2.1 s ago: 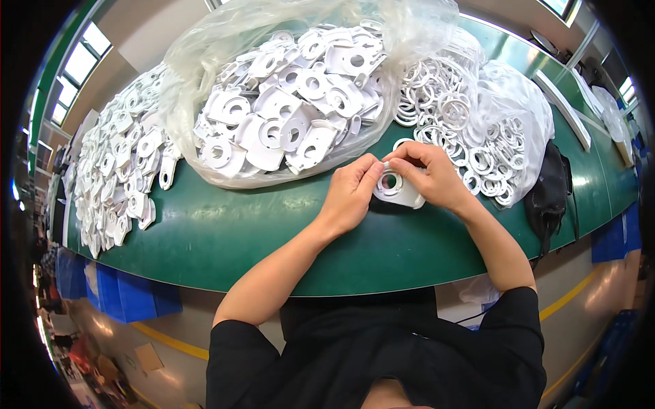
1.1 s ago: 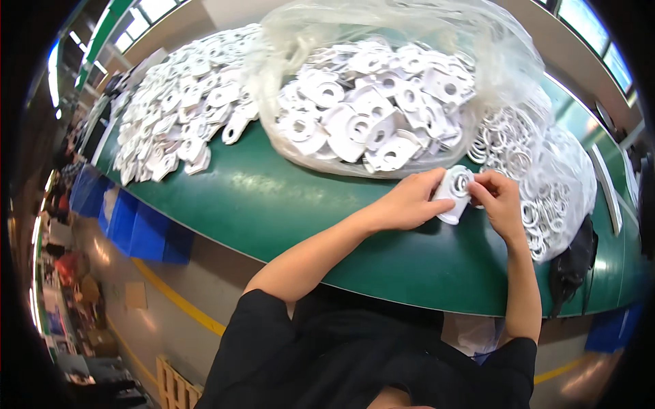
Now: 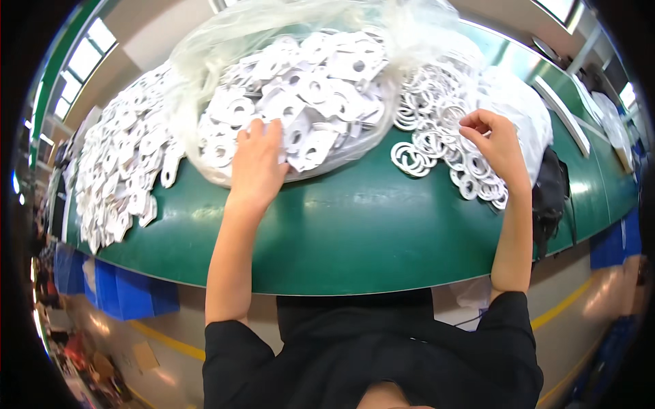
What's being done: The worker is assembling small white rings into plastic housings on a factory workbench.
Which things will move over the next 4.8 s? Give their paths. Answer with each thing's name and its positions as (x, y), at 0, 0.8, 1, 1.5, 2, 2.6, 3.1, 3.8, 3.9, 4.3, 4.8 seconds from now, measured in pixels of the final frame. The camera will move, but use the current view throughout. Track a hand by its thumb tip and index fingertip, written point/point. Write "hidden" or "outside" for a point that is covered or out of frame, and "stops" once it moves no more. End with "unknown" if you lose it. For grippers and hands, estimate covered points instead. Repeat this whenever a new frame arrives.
white plastic housing: (262, 141) (398, 198) (398, 196) (389, 191) (399, 198) (396, 198) (391, 197) (395, 176) (395, 182) (393, 194) (391, 176)
small white ring: hidden (426, 158) (396, 181) (390, 178) (401, 185) (399, 185) (394, 188) (387, 172) (388, 182) (383, 189) (385, 166)
white split ring: hidden hidden hidden (479, 168) (404, 182) (401, 186) (396, 189) (387, 169) (388, 180) (384, 188) (385, 164)
left hand: (280, 165)/(277, 123) (372, 158)/(409, 180) (372, 157)/(413, 180) (386, 179)/(397, 174) (394, 212)/(404, 178) (396, 197)/(403, 176) (387, 183)/(381, 183) (373, 165)/(385, 170) (374, 166)/(383, 180) (375, 170)/(368, 183) (382, 168)/(379, 163)
right hand: (465, 131)/(468, 129) (435, 153)/(442, 149) (414, 189)/(417, 181) (484, 160)/(484, 153) (404, 174)/(401, 165) (398, 176)/(394, 167) (400, 175)/(397, 174) (398, 156)/(390, 158) (395, 163)/(389, 163) (391, 174)/(392, 174) (398, 157)/(396, 160)

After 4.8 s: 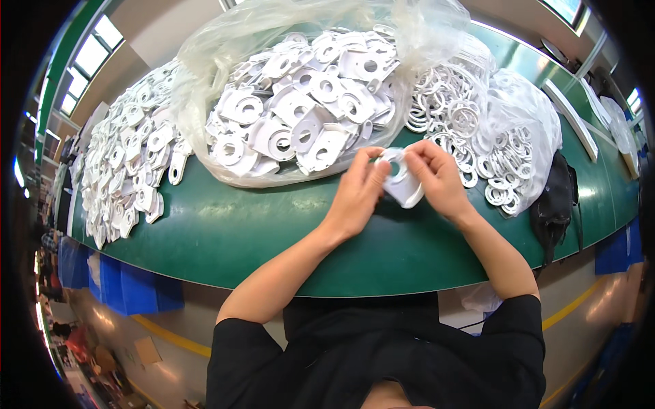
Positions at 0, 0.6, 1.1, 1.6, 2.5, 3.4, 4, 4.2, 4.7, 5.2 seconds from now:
white plastic housing: (399, 178) (396, 172) (189, 71) hidden hidden hidden hidden hidden hidden hidden
white plastic housing: (242, 105) (242, 105) (242, 105) (244, 109) (389, 194) (386, 191) (389, 189) (388, 188) (392, 185) (395, 194)
small white ring: hidden hidden hidden (501, 138) (387, 180) (385, 179) (389, 177) (388, 177) (391, 173) (399, 181)
white split ring: hidden hidden hidden hidden hidden (440, 126) (479, 101) (449, 117) (464, 100) (401, 184)
left hand: (390, 169)/(386, 164) (395, 192)/(396, 168) (180, 76)/(198, 68) (244, 116)/(238, 92) (388, 178)/(396, 176) (389, 184)/(394, 176) (395, 187)/(396, 175) (395, 188)/(397, 174) (396, 200)/(397, 169) (392, 204)/(402, 173)
right hand: (406, 159)/(404, 161) (407, 167)/(405, 160) (495, 129)/(497, 129) (501, 140)/(504, 127) (432, 140)/(433, 134) (455, 131)/(448, 122) (488, 106)/(487, 102) (465, 117)/(461, 110) (468, 111)/(466, 105) (407, 178)/(390, 169)

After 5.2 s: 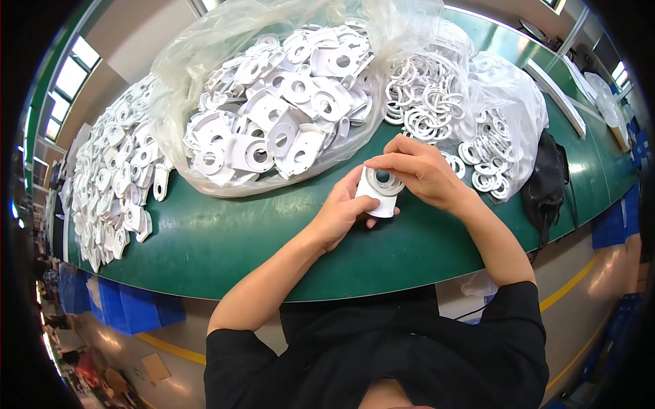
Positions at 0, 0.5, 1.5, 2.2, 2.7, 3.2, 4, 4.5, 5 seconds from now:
white plastic housing: (379, 190) (378, 192) (375, 172) (379, 198) (383, 173) (360, 185) hidden hidden hidden
white plastic housing: (252, 153) (252, 153) (252, 153) (252, 153) (252, 153) (252, 153) (252, 153) (251, 138) (373, 176)
small white ring: (383, 176) (383, 177) (370, 160) (370, 191) (383, 161) (367, 175) hidden hidden hidden
white split ring: (385, 179) (385, 179) (370, 157) (370, 192) (383, 160) (367, 175) hidden hidden hidden
left hand: (377, 200)/(385, 168) (380, 192)/(386, 169) (360, 170)/(363, 164) (362, 172)/(359, 181) (383, 196)/(368, 154) (348, 185)/(352, 169) (258, 144)/(251, 110) (258, 147)/(243, 144) (371, 168)/(375, 160)
right hand: (391, 172)/(372, 165) (386, 170)/(373, 160) (391, 149)/(382, 148) (377, 175)/(379, 175) (384, 156)/(392, 155) (384, 175)/(382, 177) (388, 176)/(384, 175) (457, 171)/(452, 149) (432, 131)/(429, 116)

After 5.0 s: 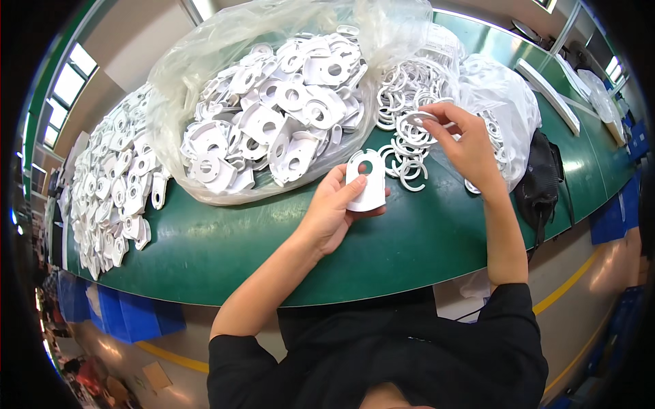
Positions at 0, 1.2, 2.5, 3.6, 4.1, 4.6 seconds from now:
white plastic housing: (365, 181) (379, 198) (371, 217) (374, 203) (377, 173) (348, 186)
white split ring: (418, 129) (384, 182) (377, 203) (365, 196) (380, 164) (353, 173)
left hand: (363, 174)/(367, 165) (376, 210)/(379, 178) (364, 189)/(358, 197) (357, 177)/(353, 192) (383, 198)/(362, 177) (346, 198)/(350, 184)
right hand: (423, 135)/(419, 120) (387, 168)/(383, 162) (374, 186)/(378, 183) (374, 180)/(373, 183) (386, 152)/(385, 160) (378, 169)/(371, 172)

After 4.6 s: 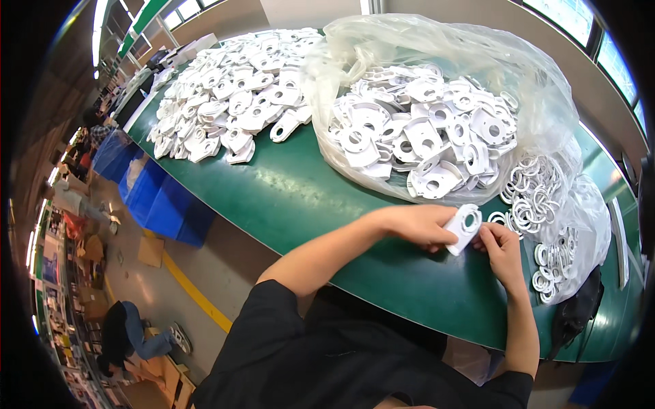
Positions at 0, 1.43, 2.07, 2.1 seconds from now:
white plastic housing: hidden (420, 148) (432, 168) (436, 173)
left hand: (456, 236)/(460, 226) (436, 192)/(430, 173) (435, 142)/(423, 157) (439, 144)/(427, 160)
right hand: (484, 228)/(476, 227) (521, 237)/(525, 231) (524, 252)/(527, 242) (523, 252)/(526, 242)

